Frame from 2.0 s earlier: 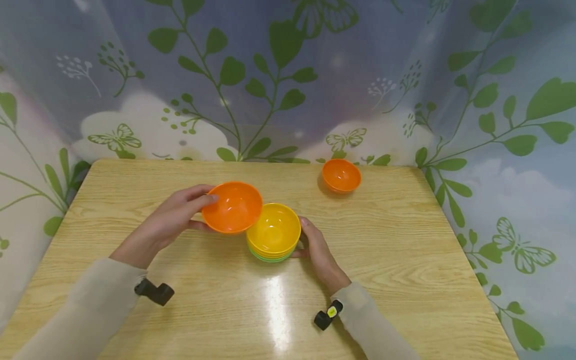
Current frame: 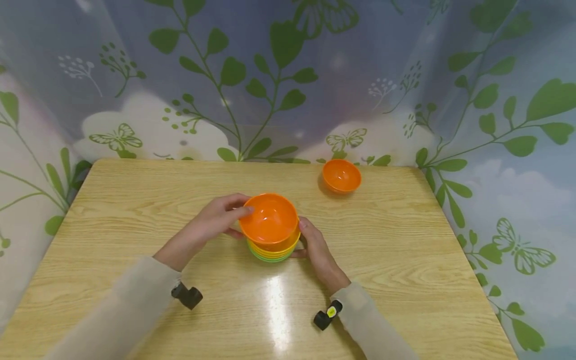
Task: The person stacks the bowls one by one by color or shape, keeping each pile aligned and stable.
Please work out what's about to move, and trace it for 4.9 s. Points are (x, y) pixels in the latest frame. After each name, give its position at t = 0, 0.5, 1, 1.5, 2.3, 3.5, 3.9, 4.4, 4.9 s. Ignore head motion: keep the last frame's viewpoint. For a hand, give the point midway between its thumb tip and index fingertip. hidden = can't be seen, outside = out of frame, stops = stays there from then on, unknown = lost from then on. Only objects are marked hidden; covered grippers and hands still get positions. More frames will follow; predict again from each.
right hand: (293, 215) (293, 215) (294, 215) (294, 215) (294, 215) (306, 213) (323, 204) (340, 198) (352, 194)

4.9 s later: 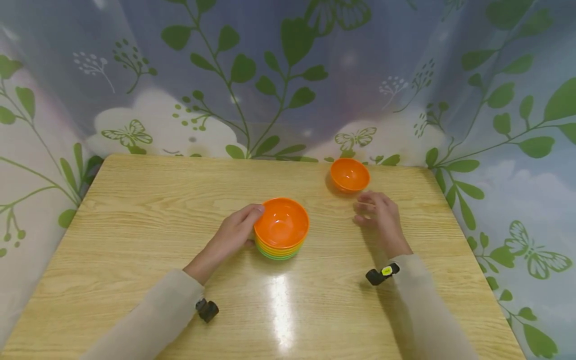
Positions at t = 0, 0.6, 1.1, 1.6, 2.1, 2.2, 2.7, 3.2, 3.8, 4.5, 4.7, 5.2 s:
orange plastic bowl: (349, 176) (349, 176) (349, 176) (349, 176) (350, 176) (350, 176) (350, 176) (347, 177) (342, 180) (331, 179) (329, 179) (323, 178)
right hand: (360, 193) (371, 185) (370, 179) (365, 175) (363, 174) (363, 174) (360, 175) (359, 177) (355, 178) (345, 176) (342, 175) (337, 172)

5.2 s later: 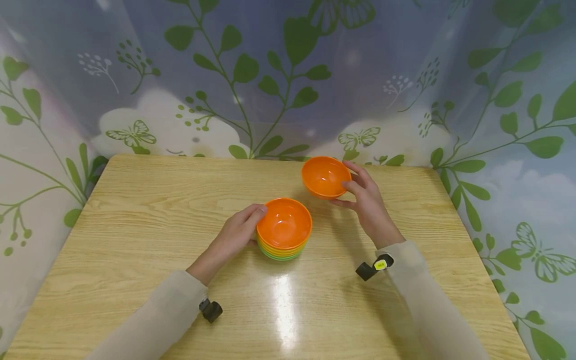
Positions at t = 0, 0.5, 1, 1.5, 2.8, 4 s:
orange plastic bowl: (326, 178) (321, 178) (315, 183) (308, 193) (296, 208) (288, 216)
right hand: (341, 172) (336, 171) (330, 173) (324, 181) (310, 191) (302, 200)

